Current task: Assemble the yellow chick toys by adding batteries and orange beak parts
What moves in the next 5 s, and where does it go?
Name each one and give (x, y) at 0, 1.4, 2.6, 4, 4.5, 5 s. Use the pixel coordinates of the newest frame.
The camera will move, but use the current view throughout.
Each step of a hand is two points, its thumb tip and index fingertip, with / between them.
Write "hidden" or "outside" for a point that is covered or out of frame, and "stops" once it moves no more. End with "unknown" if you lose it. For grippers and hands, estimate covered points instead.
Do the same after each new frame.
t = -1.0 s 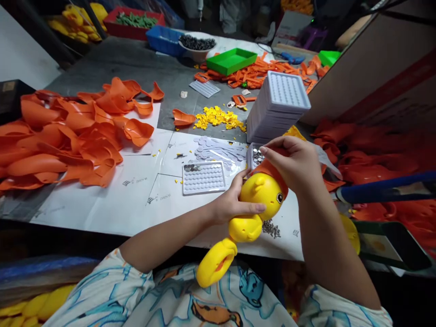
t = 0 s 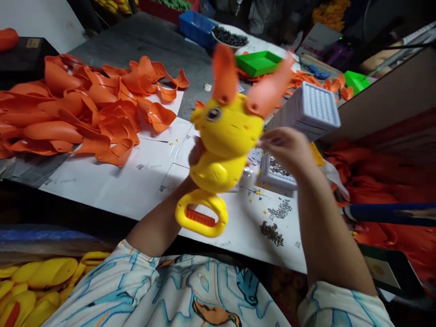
yellow chick toy with handle: (218, 165) (215, 158) (249, 191) (267, 199) (262, 233) (249, 239)
orange beak piece: (225, 74) (222, 89) (266, 132) (259, 135) (250, 168) (256, 187)
white plastic pull strip: hidden (261, 155) (299, 168) (251, 190) (241, 220) (240, 234)
left hand: (204, 121)/(244, 136) (208, 122)/(227, 118) (262, 165)/(255, 160) (258, 185)/(238, 156) (263, 174)/(252, 149) (269, 200)/(256, 171)
right hand: (261, 143)/(263, 139) (262, 147)/(265, 148) (278, 169)/(287, 165) (296, 170)/(276, 151) (276, 208)/(273, 182) (376, 217)/(407, 215)

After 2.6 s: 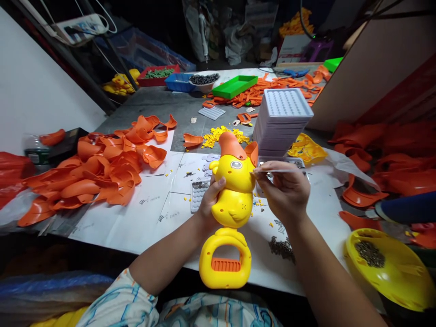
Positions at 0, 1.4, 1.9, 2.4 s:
yellow chick toy with handle: (232, 205) (250, 210) (247, 251) (248, 263)
orange beak piece: (232, 145) (222, 151) (219, 183) (245, 199)
white plastic pull strip: (274, 170) (231, 204) (220, 239) (237, 257)
blue electric screwdriver: (407, 207) (407, 207) (407, 207) outside
left hand: (229, 177)/(238, 172) (238, 198)/(218, 173) (230, 186)/(223, 164) (259, 211)/(245, 182)
right hand: (255, 176)/(261, 170) (256, 175)/(249, 159) (251, 219)/(254, 191) (415, 206)/outside

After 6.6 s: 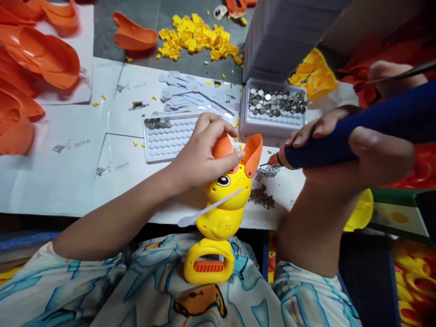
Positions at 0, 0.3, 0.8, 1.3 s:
blue electric screwdriver: (361, 133) (341, 130) (344, 141) (347, 154)
left hand: (236, 155)/(235, 139) (240, 166)/(239, 138) (232, 147)/(240, 134) (233, 152)/(236, 139)
right hand: (347, 139)/(350, 114) (328, 137)/(343, 88) unknown

